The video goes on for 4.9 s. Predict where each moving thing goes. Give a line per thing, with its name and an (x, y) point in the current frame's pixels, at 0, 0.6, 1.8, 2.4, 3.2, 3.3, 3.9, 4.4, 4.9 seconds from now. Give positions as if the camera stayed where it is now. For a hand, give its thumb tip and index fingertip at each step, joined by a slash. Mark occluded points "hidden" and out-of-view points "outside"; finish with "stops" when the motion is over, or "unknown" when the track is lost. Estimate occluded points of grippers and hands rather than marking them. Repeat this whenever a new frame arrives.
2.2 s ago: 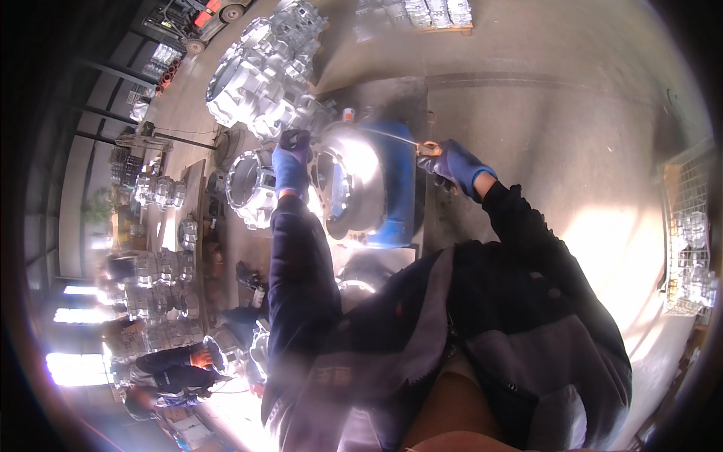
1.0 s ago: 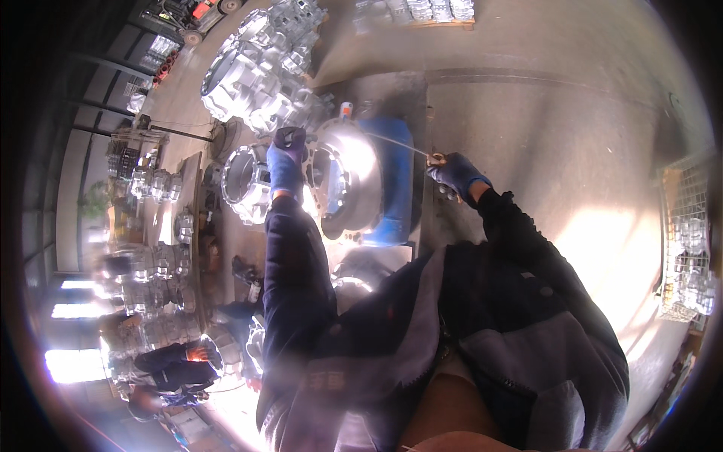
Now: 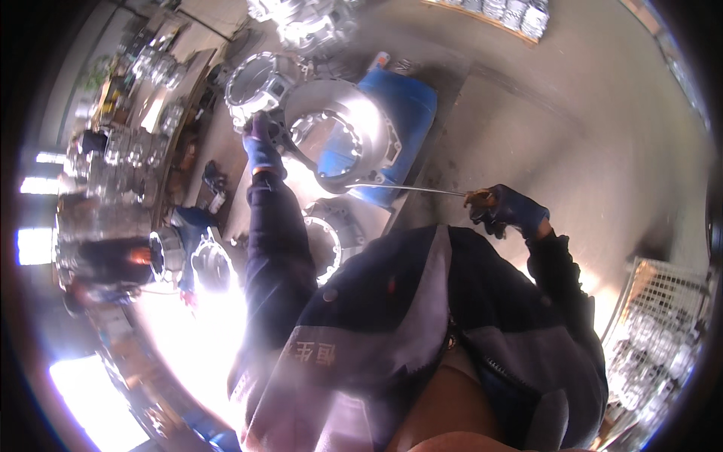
long metal file with orange handle: (435, 191) (450, 123) (474, 147) (460, 149) (471, 159) (473, 156) (472, 159) (489, 196) (490, 215)
smooth bell-shaped aluminum housing: (337, 136) (360, 147) (345, 128) (230, 134) (238, 68) stops
ribbed round aluminum housing: (328, 240) (328, 240) (328, 240) (328, 240) (328, 240) (328, 240) (328, 240) (295, 227) (308, 218)
left hand: (261, 115)/(268, 115) (331, 204)/(335, 199) (335, 160)/(329, 163) (220, 152)/(219, 151) (261, 83)/(244, 72) (258, 96)/(235, 86) (311, 299)/(306, 302) (316, 230)/(320, 230) (301, 228)/(306, 227)
right hand: (476, 209)/(469, 204) (466, 148)/(481, 154) (504, 184)/(495, 184) (481, 173)/(476, 174) (483, 188)/(483, 184) (485, 190)/(485, 186) (484, 200)/(484, 185) (499, 235)/(500, 226) (488, 246)/(488, 241)

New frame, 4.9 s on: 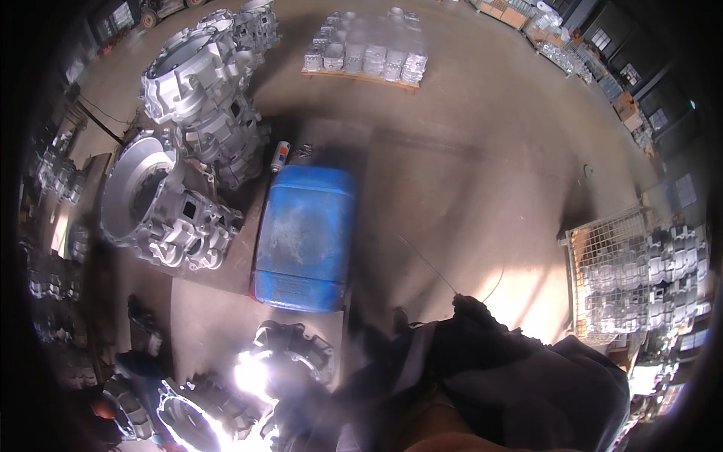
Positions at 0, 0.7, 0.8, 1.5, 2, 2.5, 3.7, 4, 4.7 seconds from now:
long metal file with orange handle: (438, 275) (445, 239) (451, 235) (344, 214) (389, 278) (432, 260) (399, 261) (399, 263) (405, 269)
ribbed round aluminum housing: (287, 360) (273, 269) (290, 246) (300, 252) (305, 252) (309, 245) (302, 240) stops
left hand: (257, 355)/(260, 351) (258, 256)/(268, 254) (284, 248)/(291, 242) (314, 293)/(301, 274) (289, 303)/(270, 289) (333, 266)/(318, 257) (323, 256)/(302, 247) stops
right hand: (449, 302)/(445, 297) (464, 273)/(456, 271) (474, 270)/(466, 269) (363, 232)/(372, 220) (424, 286)/(433, 269) (459, 287)/(454, 286) (418, 287)/(411, 288) (417, 288)/(410, 285) (427, 303)/(420, 298)

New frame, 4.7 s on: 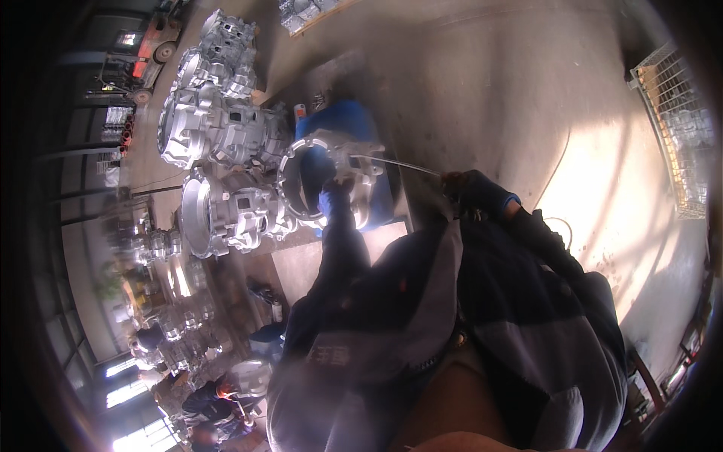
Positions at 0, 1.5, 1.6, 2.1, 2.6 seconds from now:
long metal file with orange handle: (412, 167) (431, 181) (432, 182) (422, 178) (425, 174)
left hand: (352, 180)/(337, 182) (345, 158)/(339, 158) (344, 162)/(341, 158) (352, 201)/(340, 195) (358, 198)/(344, 193)
right hand: (448, 194)/(442, 191) (474, 198)/(467, 192) (472, 200)/(467, 195) (457, 208)/(451, 202) (460, 190)/(457, 189)

